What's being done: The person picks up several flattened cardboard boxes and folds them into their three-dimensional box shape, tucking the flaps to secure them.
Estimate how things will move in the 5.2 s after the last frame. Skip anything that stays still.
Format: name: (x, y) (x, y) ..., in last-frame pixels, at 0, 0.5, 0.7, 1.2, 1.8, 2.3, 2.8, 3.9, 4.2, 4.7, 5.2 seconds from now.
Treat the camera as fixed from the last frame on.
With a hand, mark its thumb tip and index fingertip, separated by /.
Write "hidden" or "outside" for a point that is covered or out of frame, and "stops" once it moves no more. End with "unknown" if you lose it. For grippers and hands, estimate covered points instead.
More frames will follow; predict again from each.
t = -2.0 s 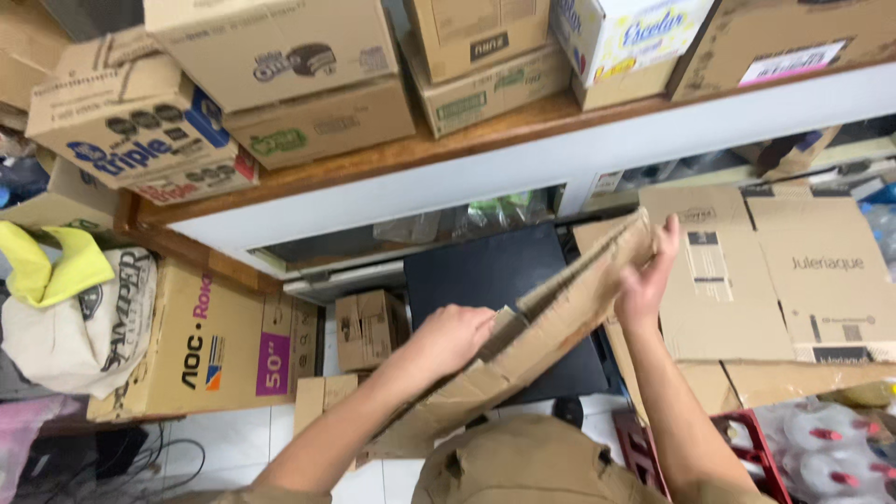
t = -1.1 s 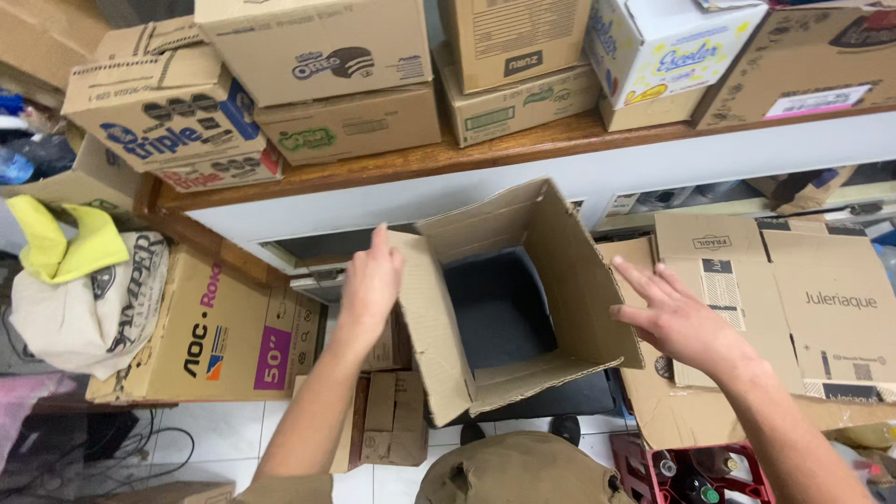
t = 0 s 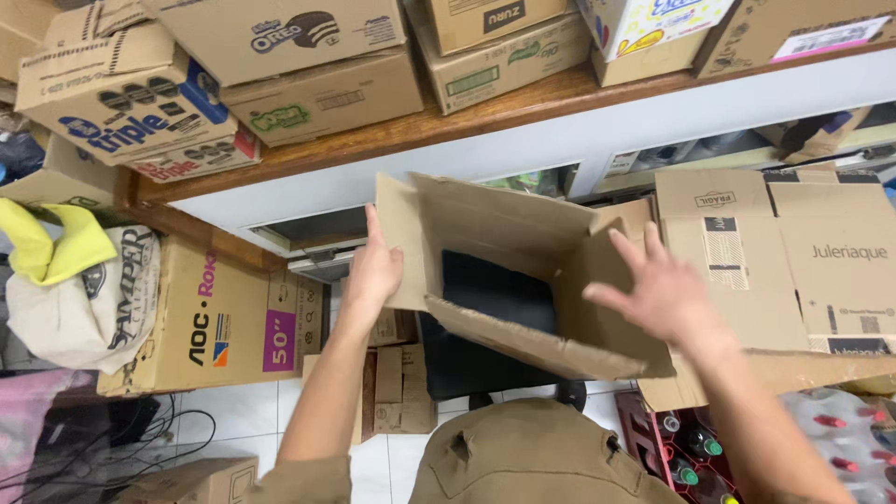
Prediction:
brown cardboard box with red print: (511, 287) (519, 287) (523, 280) (487, 291) (475, 295) (485, 287) (487, 290) (507, 326) (510, 321) (512, 320) (534, 312)
left hand: (398, 252)/(370, 209) (491, 339)/(490, 313) (485, 300)/(488, 292) (477, 307)/(472, 241) (500, 304)/(489, 240) (518, 326)/(516, 290) (463, 335)/(443, 320) (448, 385)/(449, 353) (475, 354)/(464, 337) (493, 338)/(481, 324) (475, 340)/(440, 309)
right hand: (599, 290)/(609, 236) (624, 263)/(621, 202) (623, 257)/(631, 199) (592, 294)/(581, 257) (534, 326)/(548, 276) (530, 331)/(534, 296) (524, 281)/(520, 270) (504, 379)/(491, 332) (509, 396)/(510, 373) (510, 395)/(514, 383) (522, 359)/(519, 321)

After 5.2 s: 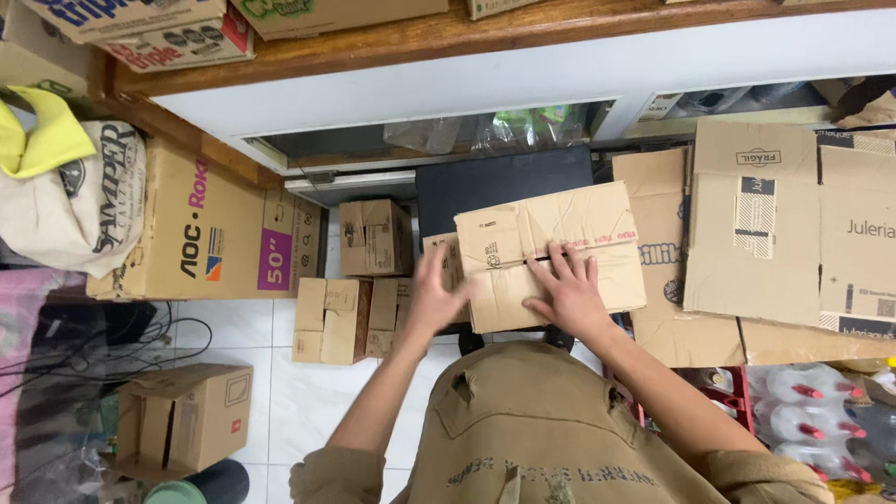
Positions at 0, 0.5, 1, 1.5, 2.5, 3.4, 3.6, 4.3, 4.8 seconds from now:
brown cardboard box with red print: (546, 258) (549, 258) (551, 222) (539, 212) (536, 210) (516, 223) (513, 223) (519, 227) (524, 226)
left hand: (482, 280)/(448, 244) (491, 294)/(463, 257) (406, 253)/(426, 239) (435, 241)/(420, 222) (520, 231)/(514, 151) (511, 247)/(507, 213) (434, 230)/(409, 202) (446, 276)/(457, 237) (490, 235)/(488, 214)
right hand: (525, 304)/(528, 265) (624, 242)/(630, 249) (681, 247)/(643, 235) (649, 241)/(644, 218) (627, 250)/(636, 233) (569, 200)/(571, 160) (552, 235)/(554, 212) (490, 288)/(490, 255) (492, 295)/(492, 272)

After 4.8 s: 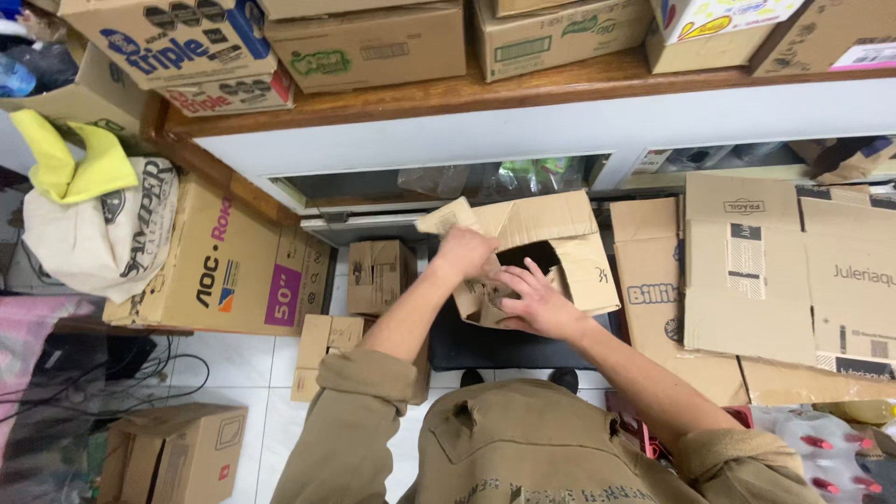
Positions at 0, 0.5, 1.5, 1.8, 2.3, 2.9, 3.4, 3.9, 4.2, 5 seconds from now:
brown cardboard box with red print: (529, 260) (525, 265) (534, 262) (517, 263) (361, 335) (371, 359) (373, 364) (377, 352) stops
Juleriaque cardboard box: (798, 274) (798, 274) (798, 274) (798, 274) hidden hidden hidden hidden hidden (817, 273)
left hand: (496, 270)/(494, 251) (503, 284)/(500, 258) (475, 291)/(456, 289) (473, 316)/(447, 299) (363, 403)/(335, 408) (390, 401)/(378, 410) (394, 399)/(385, 411) (402, 396)/(411, 406) (414, 342)/(419, 364) (684, 311)/(644, 293)
right hand: (499, 326)/(499, 303) (504, 332)/(501, 322) (614, 261)/(621, 260) (591, 265)/(584, 260) (419, 281)/(413, 267) (411, 328)/(415, 312) (405, 342)/(411, 317) (418, 335)/(414, 327) (489, 331)/(484, 328) (792, 348)/(830, 362)

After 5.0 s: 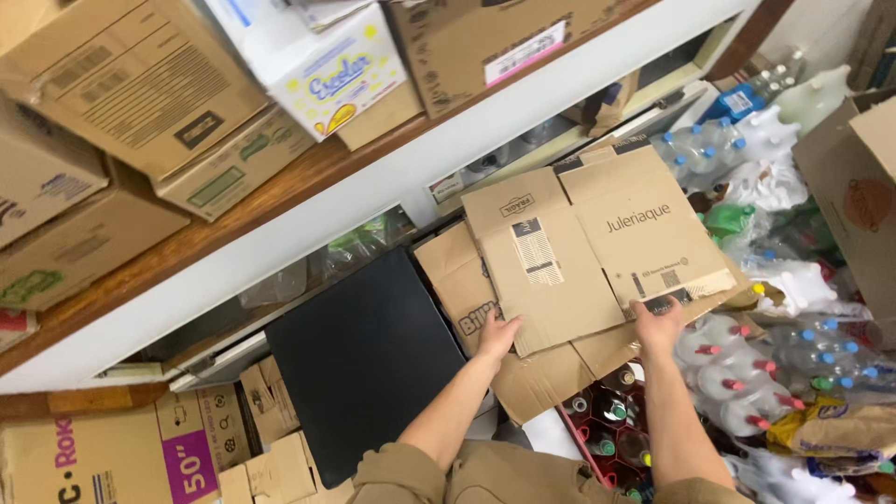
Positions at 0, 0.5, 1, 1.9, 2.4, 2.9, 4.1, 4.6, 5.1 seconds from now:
Juleriaque cardboard box: (595, 245) (609, 244) (449, 292) outside outside outside outside outside outside
left hand: (530, 315)/(501, 308) (526, 314)/(519, 318) (399, 422)/(390, 376) (328, 476)/(330, 452) (322, 426)/(313, 376) (216, 435)/(195, 390) (295, 404)/(282, 394) (291, 402)/(237, 336) (291, 396)/(243, 327)
right hand: (629, 302)/(665, 297) (647, 308)/(655, 309) (631, 286)/(610, 272) (335, 348)/(385, 286) (319, 356)/(338, 298) (400, 320)/(377, 290) (371, 344)/(366, 309) (367, 368)/(354, 331) (320, 406)/(329, 385)

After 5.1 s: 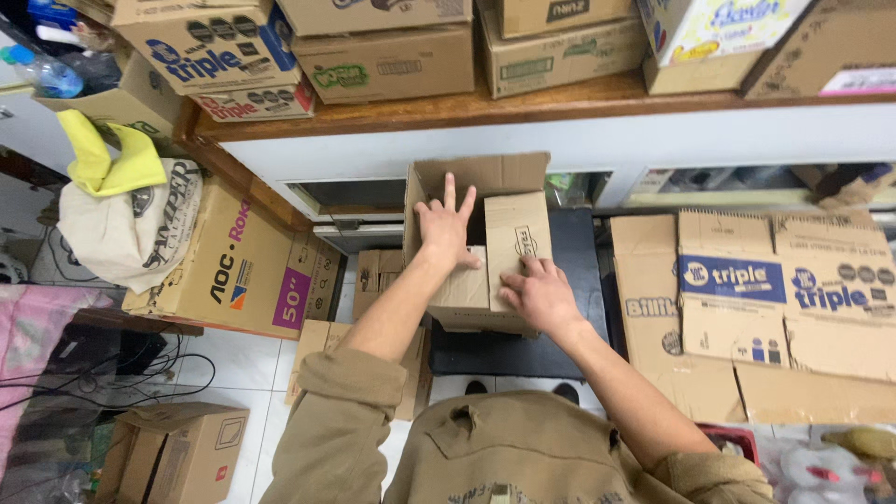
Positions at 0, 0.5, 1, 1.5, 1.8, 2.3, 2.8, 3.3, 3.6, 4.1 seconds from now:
Juleriaque cardboard box: (483, 245) (483, 245) (492, 256) (495, 253) (503, 254) (512, 258) (517, 265) (524, 261) (523, 260) (549, 260)
left hand: (478, 271)/(471, 195) (440, 246)/(419, 194) (422, 241)/(430, 204) (445, 276)/(439, 244) (470, 258)/(449, 243) (489, 264)/(495, 223) (473, 257)/(493, 244) (491, 281)/(446, 243) (477, 263)/(454, 251) (453, 278)/(458, 263)
right hand: (499, 291)/(506, 281) (513, 226)/(499, 152) (494, 268)/(478, 250) (473, 302)/(467, 250) (484, 299)/(484, 266) (481, 297)/(487, 272) (486, 286)/(481, 252) (520, 262)/(521, 238) (580, 253)/(587, 259) (646, 269)/(619, 265)

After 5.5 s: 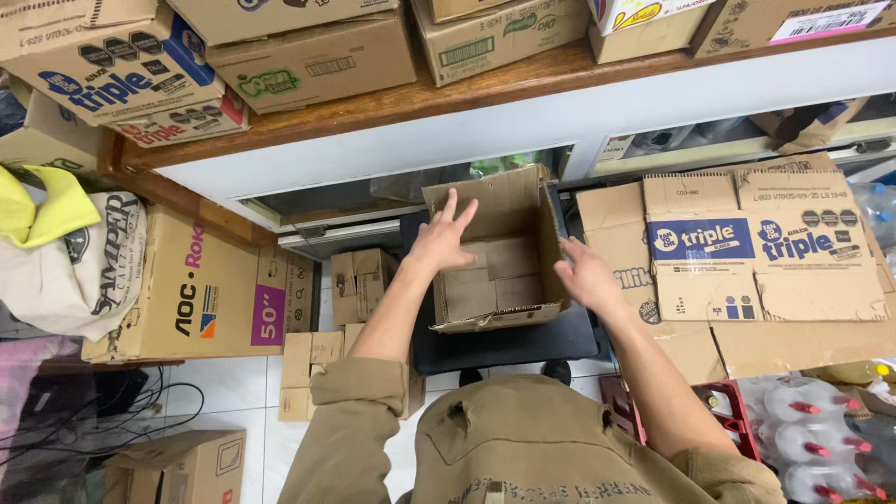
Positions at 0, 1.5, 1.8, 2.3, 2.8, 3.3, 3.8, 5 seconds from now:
Juleriaque cardboard box: (497, 252) (485, 270) (476, 272) (474, 271) (485, 277) (485, 280) (485, 283) (495, 292)
left hand: (478, 261)/(476, 202) (480, 303)/(464, 227) (466, 291)/(468, 229) (436, 282)/(419, 237) (419, 290)/(408, 247) (427, 334)/(430, 307) (431, 340)/(426, 304) (490, 313)/(494, 277)
right hand: (556, 261)/(554, 241) (539, 294)/(548, 251) (494, 340)/(502, 300) (499, 259)/(466, 206) (475, 319)/(459, 290) (473, 338)/(444, 304) (476, 342)/(456, 305) (489, 340)/(479, 332)

